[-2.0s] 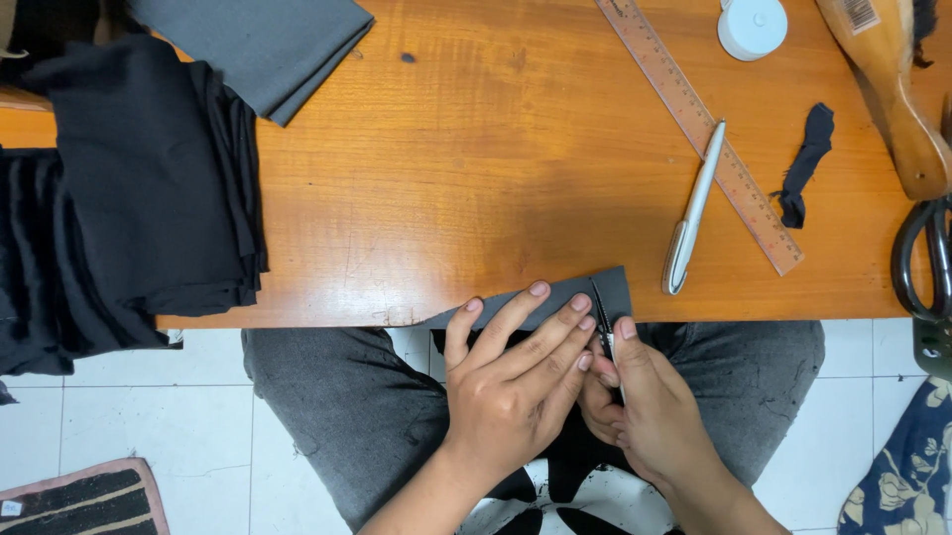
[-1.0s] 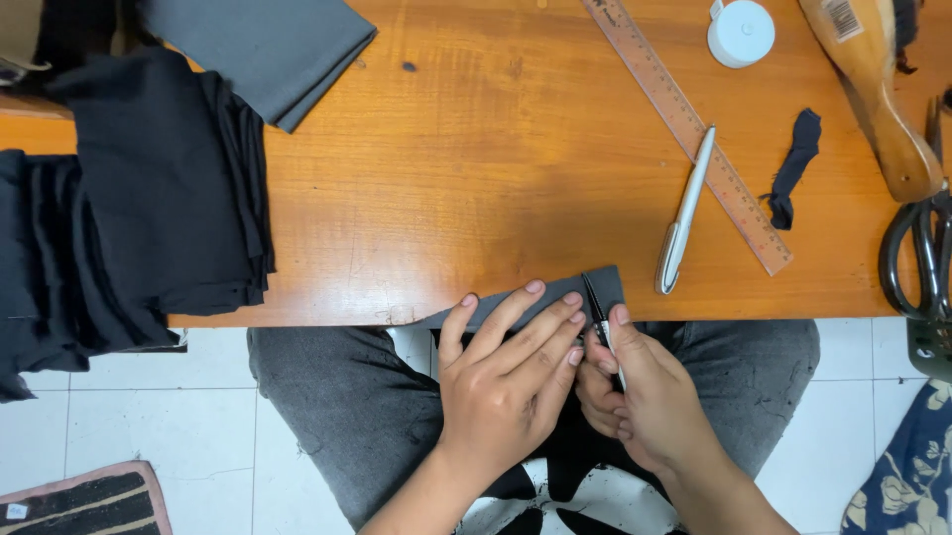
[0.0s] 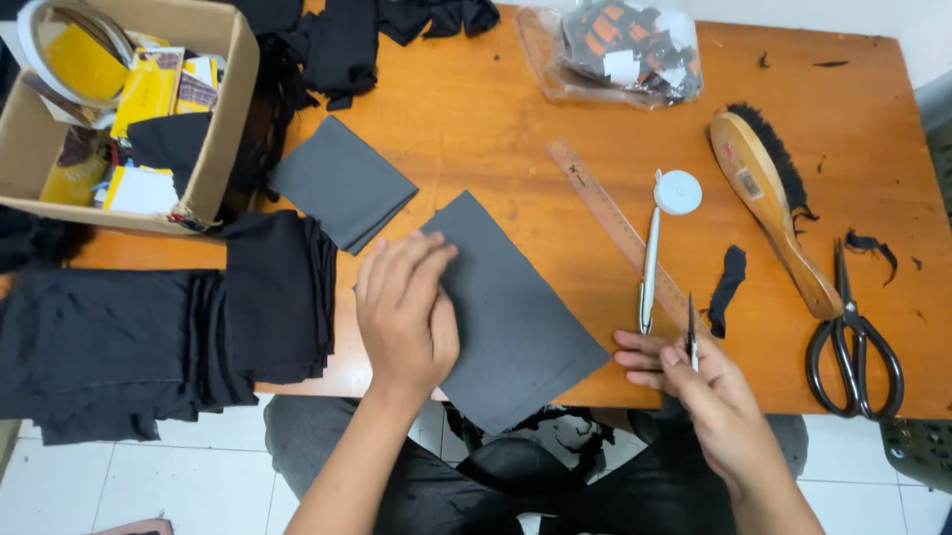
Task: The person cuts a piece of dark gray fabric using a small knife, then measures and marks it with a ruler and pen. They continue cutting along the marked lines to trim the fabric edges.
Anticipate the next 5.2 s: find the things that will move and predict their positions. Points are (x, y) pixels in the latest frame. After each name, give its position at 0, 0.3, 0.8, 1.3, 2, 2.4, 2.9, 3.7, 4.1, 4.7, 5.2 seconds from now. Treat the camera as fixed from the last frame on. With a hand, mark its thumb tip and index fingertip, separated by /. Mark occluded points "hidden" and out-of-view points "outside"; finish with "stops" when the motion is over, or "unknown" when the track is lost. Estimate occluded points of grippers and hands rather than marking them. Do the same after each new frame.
large dark gray fabric piece: (498, 315) (495, 293) (513, 322) (522, 340) (502, 344) (503, 357) (494, 337) (466, 315) (489, 320) (492, 300) (517, 313)
small thread snips: (692, 339) (651, 394) (625, 371) (692, 269) (721, 331) (690, 304) (702, 254) (681, 265) (768, 251) (666, 420) (775, 459)
clear plastic ruler: (631, 250) (631, 250) (631, 250) (631, 250) (634, 250) (634, 239) (645, 247) (657, 241) (654, 283) (652, 277) (698, 339)
silver pen: (650, 272) (650, 272) (650, 272) (648, 265) (724, 258) stops
narrow gray fabric strip: (654, 421) (662, 410) (674, 393) (686, 375) (686, 375) (686, 375) (686, 375) (686, 375) (686, 375) hidden hidden
left hand: (427, 287)/(454, 255) (504, 348)/(467, 283) (425, 357)/(417, 303) (392, 354)/(383, 305) (401, 361)/(389, 305) (408, 374)/(413, 315) (407, 379)/(415, 328) (440, 441)/(435, 379) (445, 456)/(447, 388) (431, 401)/(457, 411) (494, 424)/(510, 425)
right hand: (666, 347)/(646, 361) (633, 363)/(641, 382) (624, 353)/(635, 379) (647, 284)/(687, 300) (693, 338)/(731, 334) (674, 313)/(697, 287) (688, 295)/(724, 289) (697, 289)/(719, 292) (750, 270)/(774, 285) (641, 442)/(686, 416) (714, 442)/(754, 482)

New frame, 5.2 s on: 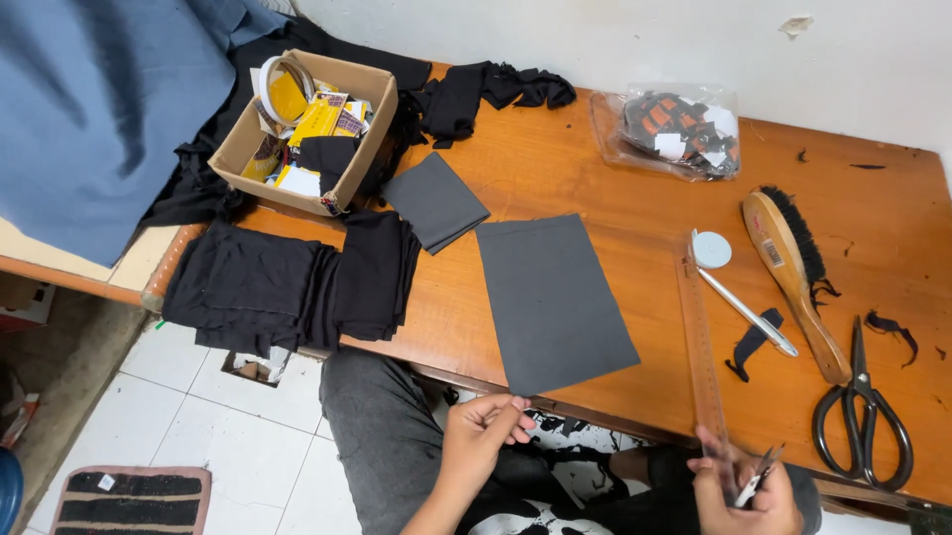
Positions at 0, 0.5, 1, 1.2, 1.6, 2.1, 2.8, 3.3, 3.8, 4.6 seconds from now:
large dark gray fabric piece: (553, 303) (585, 277) stops
small thread snips: (759, 476) (740, 461) (688, 465) (627, 437) (593, 404) (594, 418) stops
clear plastic ruler: (704, 364) (669, 359) (637, 344) (553, 331) (526, 330) (524, 320) stops
left hand: (520, 402)/(532, 407) (500, 378)/(512, 338) (517, 356)/(512, 312) (515, 336)/(504, 294) (529, 327)/(510, 263) (526, 319)/(508, 261) stops
right hand: (708, 456)/(736, 490) (685, 457)/(716, 476) (639, 468)/(666, 481) (580, 444)/(616, 454) (550, 419)/(588, 426) (555, 423)/(585, 437) (548, 422)/(578, 436) stops

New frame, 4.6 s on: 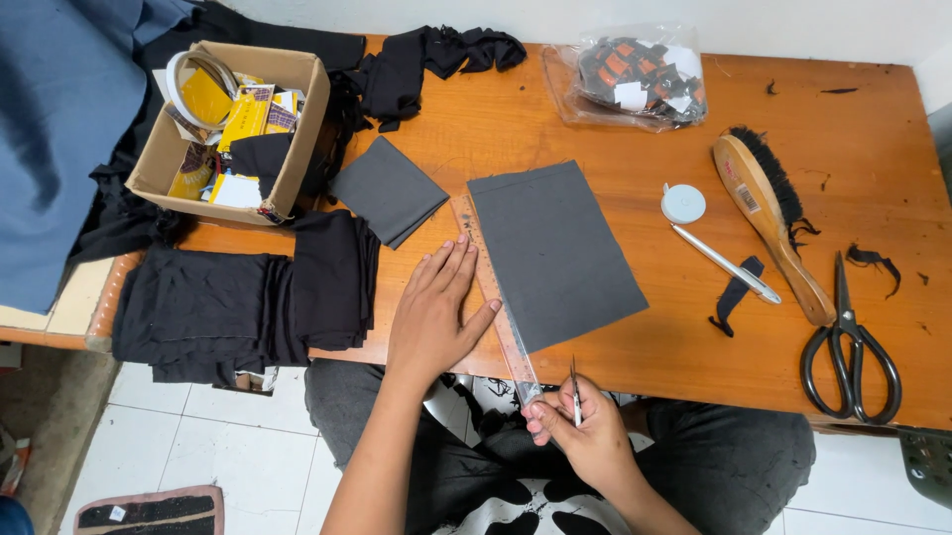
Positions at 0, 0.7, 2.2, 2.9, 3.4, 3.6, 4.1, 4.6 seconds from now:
large dark gray fabric piece: (555, 253) (555, 253) (555, 253) (555, 253) (555, 253) (555, 253) (530, 254) (536, 253)
small thread snips: (576, 395) (575, 395) (673, 331) (689, 330) stops
clear plastic ruler: (497, 302) (498, 301) (501, 311) (502, 312) (494, 314) (517, 310) (647, 301) (640, 301)
left hand: (497, 302)/(474, 243) (496, 301)/(476, 244) (509, 325)/(473, 244) (512, 326)/(474, 246) (487, 307)/(467, 264) (436, 286)/(436, 257) (495, 324)/(482, 282) (485, 319)/(480, 281)
right hand: (535, 407)/(570, 415) (536, 407)/(569, 414) (670, 338)/(693, 329) (551, 389)/(549, 326) (536, 426)/(504, 410) (574, 450)/(546, 427) (664, 412)/(658, 394) (649, 407)/(646, 381)

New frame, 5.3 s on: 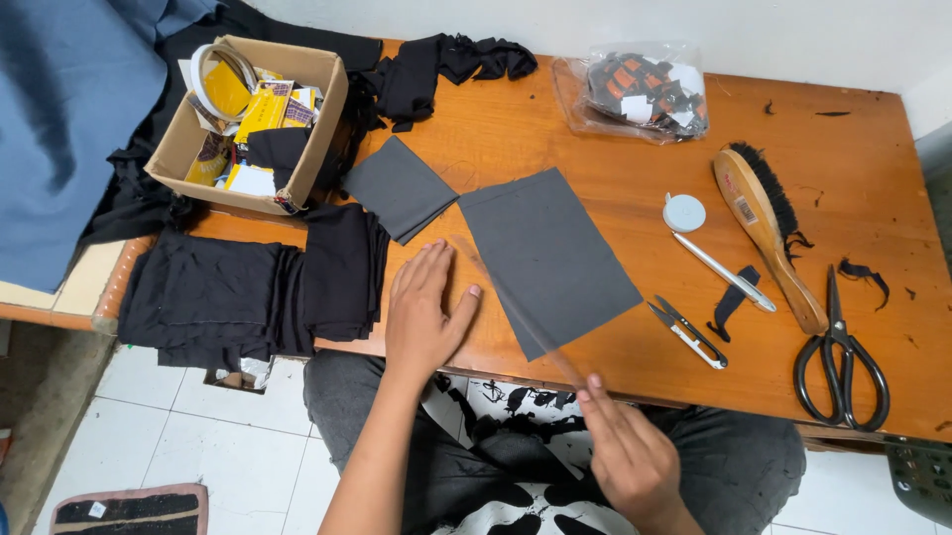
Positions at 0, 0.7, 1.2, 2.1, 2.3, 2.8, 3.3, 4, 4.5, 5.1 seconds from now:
clear plastic ruler: (528, 324) (504, 323) (503, 319) (504, 300) (502, 300) (500, 301) (500, 301) (502, 305) stops
left hand: (474, 288)/(450, 247) (476, 289)/(453, 240) (485, 293)/(464, 241) (493, 284)/(464, 228) (491, 287)/(463, 232) (492, 288)/(463, 235) (491, 288)/(463, 236) (500, 305)/(466, 236) (507, 309)/(464, 236) (506, 310)/(462, 236)
right hand: (604, 417)/(583, 394) (554, 409)/(549, 374) (553, 411)/(549, 377) (554, 387)/(547, 360) (551, 390)/(545, 361) (541, 397)/(540, 363) (543, 399)/(541, 360) (545, 402)/(542, 362) (547, 406)/(544, 382) (548, 409)/(542, 386)

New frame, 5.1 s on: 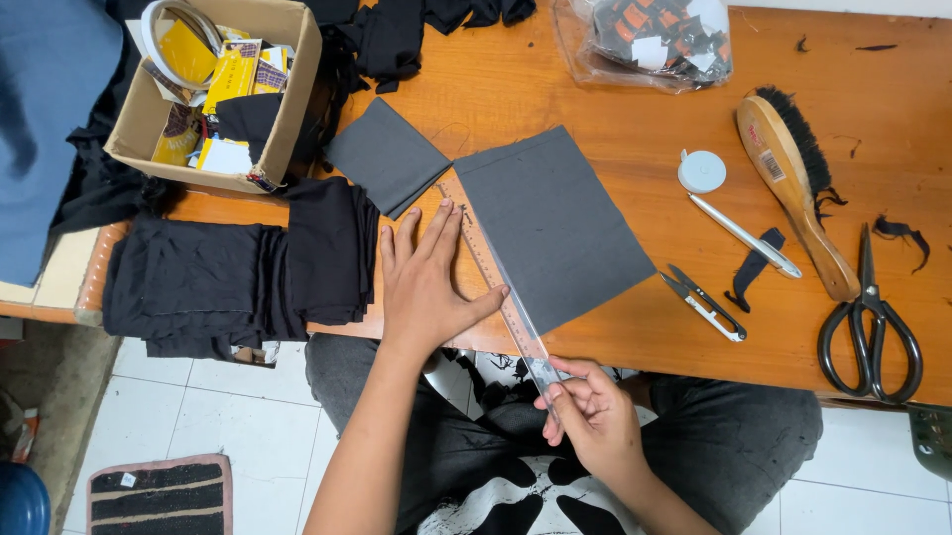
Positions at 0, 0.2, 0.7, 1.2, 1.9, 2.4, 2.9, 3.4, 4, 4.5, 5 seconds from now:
clear plastic ruler: (503, 290) (502, 292) (511, 301) (514, 310) (514, 302) (514, 301) stops
silver pen: (745, 235) (745, 235) (745, 235) (745, 235) (745, 235) (740, 225) (630, 210) (500, 179) (518, 169) (496, 132) (588, 143)
left hand: (506, 289)/(455, 209) (503, 290)/(457, 210) (511, 300)/(466, 217) (520, 317)/(474, 235) (515, 306)/(473, 221) (516, 297)/(468, 217) (508, 301)/(465, 222) (501, 295)/(459, 218) (502, 298)/(457, 220) (501, 299)/(458, 217) (503, 293)/(464, 214)
right hand: (553, 390)/(547, 365) (561, 397)/(552, 374) (578, 439)/(597, 439) (565, 486)/(575, 473) (617, 502)/(637, 528) (792, 283)/(772, 257) (644, 240)/(642, 223) (488, 194)/(500, 201) (522, 182)/(514, 176) (492, 197)/(477, 177) (606, 152)/(571, 142)

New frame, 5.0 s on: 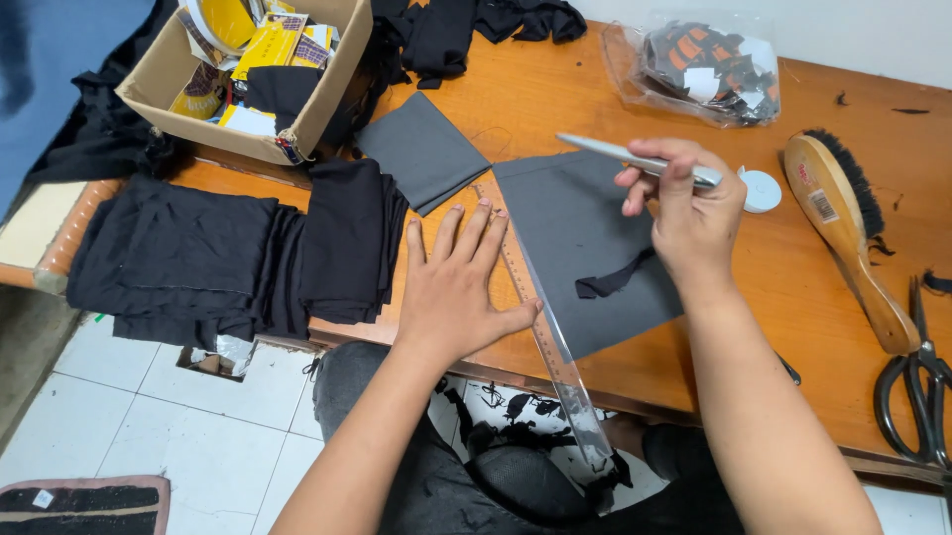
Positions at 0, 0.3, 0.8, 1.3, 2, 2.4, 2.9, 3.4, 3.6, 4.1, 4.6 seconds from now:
silver pen: (640, 159) (599, 195) (581, 191) (578, 187) (573, 188) (573, 185) (575, 191) (579, 196) (592, 212) (591, 235) (646, 357)
right hand: (688, 152)/(637, 147) (582, 183)/(596, 186) (567, 182)/(574, 191) (567, 174)/(569, 186) (561, 173)/(567, 183) (562, 168)/(567, 180) (565, 178)/(570, 189) (573, 181)/(577, 193) (580, 197)/(585, 206) (572, 227)/(583, 233) (615, 352)/(633, 359)

